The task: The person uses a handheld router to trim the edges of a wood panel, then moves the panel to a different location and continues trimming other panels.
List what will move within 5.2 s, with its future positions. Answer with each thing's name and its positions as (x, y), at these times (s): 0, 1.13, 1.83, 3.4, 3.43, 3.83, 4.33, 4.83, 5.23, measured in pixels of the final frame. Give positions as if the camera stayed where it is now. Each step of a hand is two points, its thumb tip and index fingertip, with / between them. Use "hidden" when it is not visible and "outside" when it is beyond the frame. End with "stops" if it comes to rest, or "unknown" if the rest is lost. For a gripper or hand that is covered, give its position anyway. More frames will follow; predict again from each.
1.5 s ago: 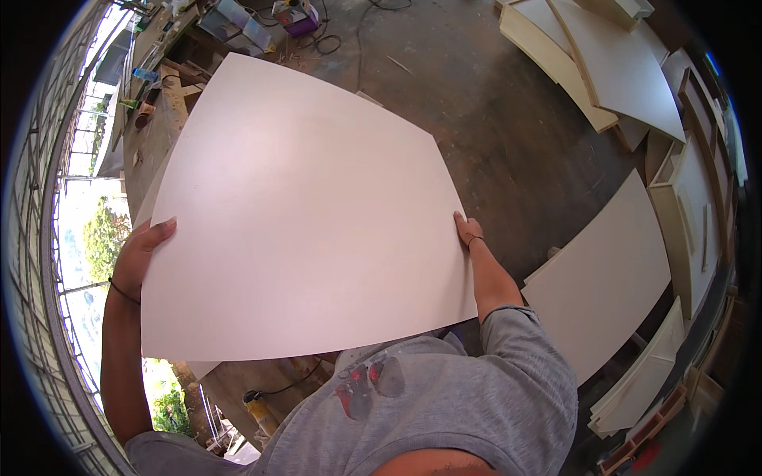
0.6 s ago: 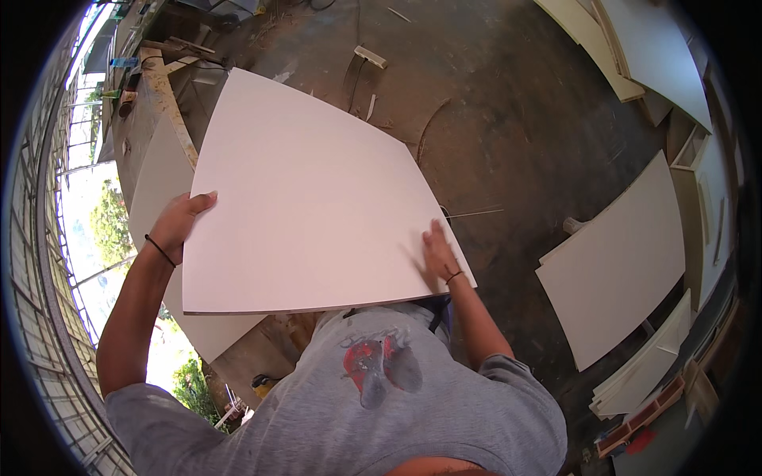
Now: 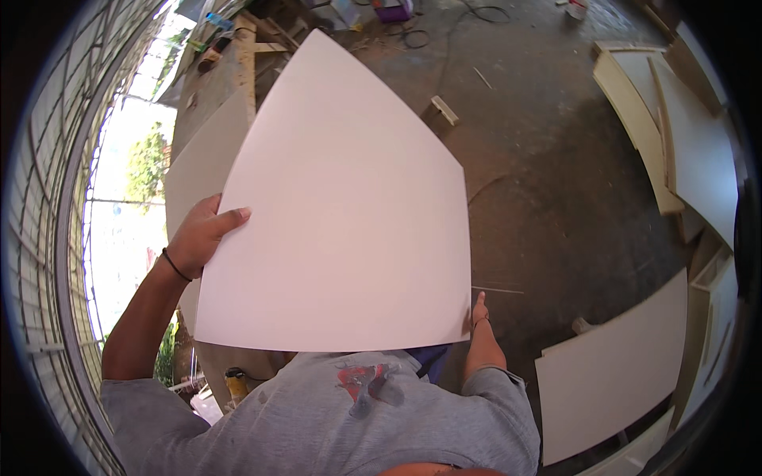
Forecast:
white laminated wood panel: (339, 220) (553, 121) (695, 174) (710, 168) (710, 166) (705, 162) (702, 162) (647, 79) (647, 79)
left hand: (251, 203)/(258, 197) (285, 146)/(306, 147) (540, 64)/(527, 87) (655, 120)/(636, 132) (656, 121)/(637, 133) (655, 134)/(638, 142) (656, 141)/(640, 140) (639, 220)/(615, 221) (602, 314)/(604, 311)
right hand: (479, 286)/(469, 299) (644, 349)/(621, 328) (692, 357)/(679, 347) (727, 242)/(720, 260) (728, 240)/(721, 259) (726, 233)/(721, 249) (723, 230)/(724, 238) (673, 203)/(674, 195) (637, 192)/(635, 183)

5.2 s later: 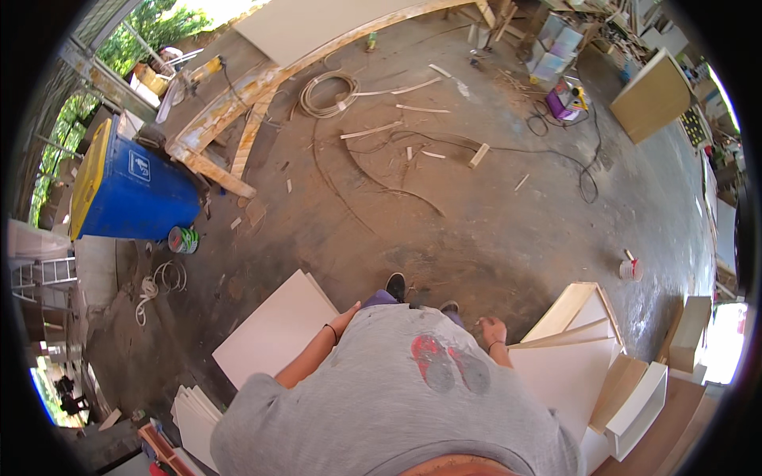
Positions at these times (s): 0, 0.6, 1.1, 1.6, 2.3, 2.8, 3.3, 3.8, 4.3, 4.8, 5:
white laminated wood panel: (316, 21) (316, 21) (316, 21) (320, 17) (305, 27) (284, 9) outside (300, 11) (319, 32) (326, 33) (327, 32)
left hand: (361, 303)/(366, 317) (305, 170)/(310, 180) (281, 85)/(280, 98) (286, 64)/(294, 72) (258, 45)/(265, 53) (247, 3)/(254, 8) outside (243, 2)/(252, 7) (254, 46)/(263, 51) (273, 77)/(280, 84) (279, 71)/(286, 78)
right hand: (480, 319)/(488, 319) (416, 193)/(418, 200) (331, 68)/(331, 80) (318, 55)/(321, 63) (318, 58)/(315, 62) (304, 39)/(311, 41) (293, 26)/(299, 25) (301, 28)/(311, 25) (350, 45)/(348, 54) (351, 29)/(373, 38) (354, 29)/(378, 34)

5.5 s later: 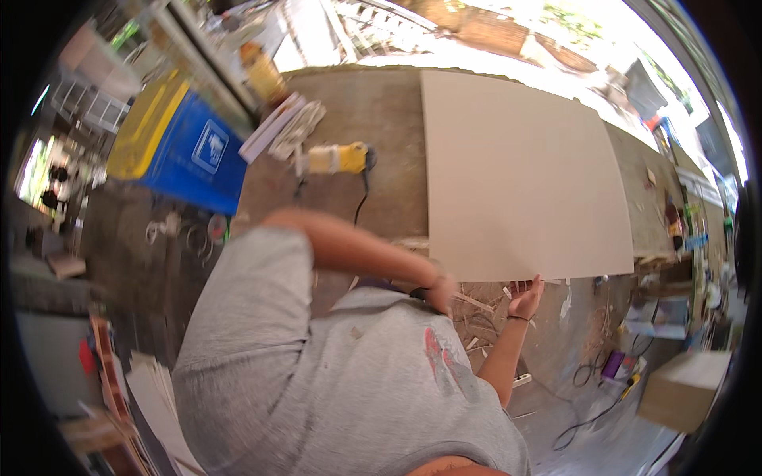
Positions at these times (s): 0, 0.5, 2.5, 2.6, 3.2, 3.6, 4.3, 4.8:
white laminated wood panel: (524, 178) (500, 192) stops
yellow and black handheld router: (337, 159) (337, 159) (412, 394) (411, 401) (415, 453) (410, 434) (419, 376) (443, 365)
left hand: (445, 322)/(434, 303) (541, 443)/(552, 425) (396, 408)/(434, 410) (391, 417)/(433, 422) outside (421, 463)/(440, 451) (404, 421)/(466, 400) (413, 402)/(481, 381)
right hand: (540, 276)/(535, 269) (513, 312)/(508, 306) (366, 368)/(409, 351) (372, 373)/(416, 361) (425, 410)/(450, 384) (433, 404)/(447, 375) (438, 382)/(455, 356) (448, 377)/(468, 351)

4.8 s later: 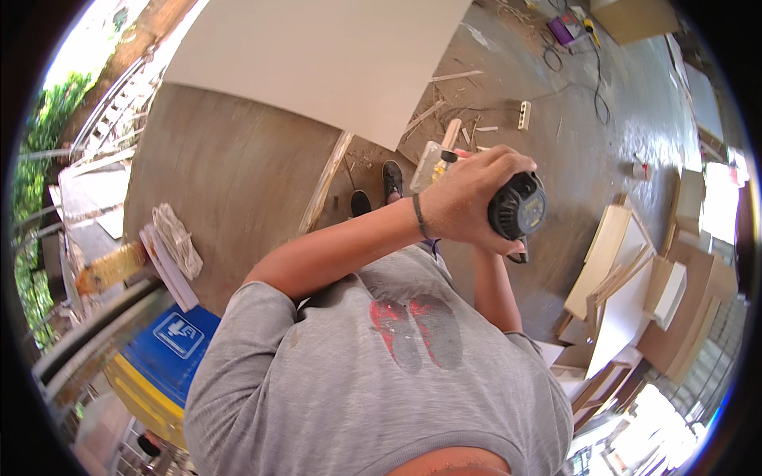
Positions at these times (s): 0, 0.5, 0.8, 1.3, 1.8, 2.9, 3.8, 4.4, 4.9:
yellow and black handheld router: (498, 200) (452, 105) (438, 80) (438, 73) (432, 92) (424, 189) (414, 143) (437, 93) (446, 71)
left hand: (514, 246)/(533, 165) (331, 148)/(328, 103) (326, 137)/(329, 101) (329, 134)/(333, 100) (334, 131)/(336, 99) (359, 125)/(350, 91) (355, 97)/(335, 72) unknown
right hand: (502, 192)/(484, 154) (421, 124)/(434, 103) (411, 101)/(427, 77) (407, 92)/(417, 75) (398, 114)/(406, 96) (393, 198)/(412, 170) (385, 151)/(398, 139) (402, 110)/(412, 94) (413, 87)/(423, 74)

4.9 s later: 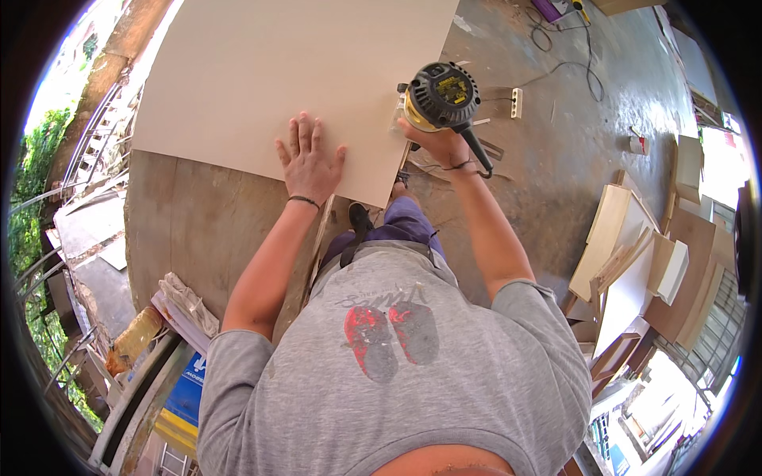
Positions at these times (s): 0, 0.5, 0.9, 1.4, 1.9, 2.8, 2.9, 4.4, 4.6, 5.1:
yellow and black handheld router: (437, 102) (444, 66) (452, 34) outside outside outside outside outside outside (566, 60)
left hand: (340, 148)/(315, 119) (337, 155)/(312, 125) (333, 162)/(309, 132) (329, 170)/(307, 138) (327, 178)/(304, 146) unknown
right hand: (401, 127)/(411, 107) (412, 91)/(421, 74) (420, 57)/(431, 39) (437, 14)/(448, 2) outside outside outside outside outside (539, 59)/(558, 50)

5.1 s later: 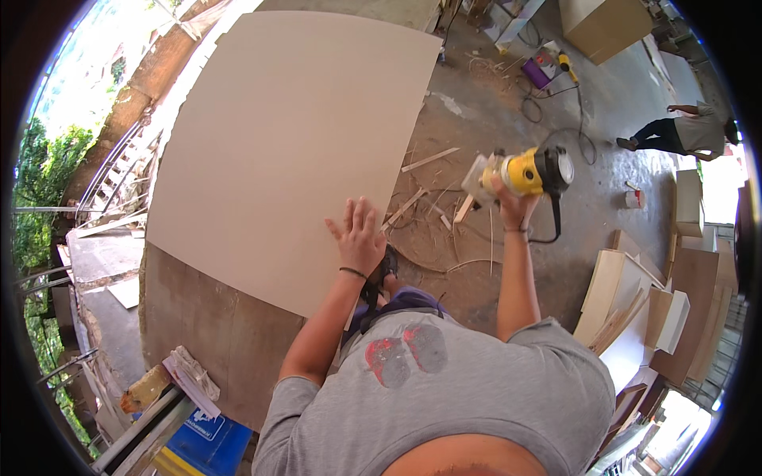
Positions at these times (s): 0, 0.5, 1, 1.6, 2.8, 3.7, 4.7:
white laminated wood panel: (292, 149) (292, 149) (292, 149) (294, 166) (267, 151) (278, 177) (294, 152)
yellow and black handheld router: (526, 173) (558, 231) (542, 158) (523, 105) (600, 239) (585, 291) (583, 348)
left hand: (380, 237)/(374, 214) (402, 154)/(397, 135) (411, 128)/(408, 108) (363, 276)/(354, 252) (396, 154)/(403, 123) (212, 281)/(199, 303) (374, 239)/(349, 198)
right hand: (496, 178)/(519, 160) (528, 230)/(555, 216) (513, 166)/(535, 145) (493, 116)/(512, 95) (579, 228)/(600, 226) (565, 278)/(592, 274) (563, 329)/(589, 333)

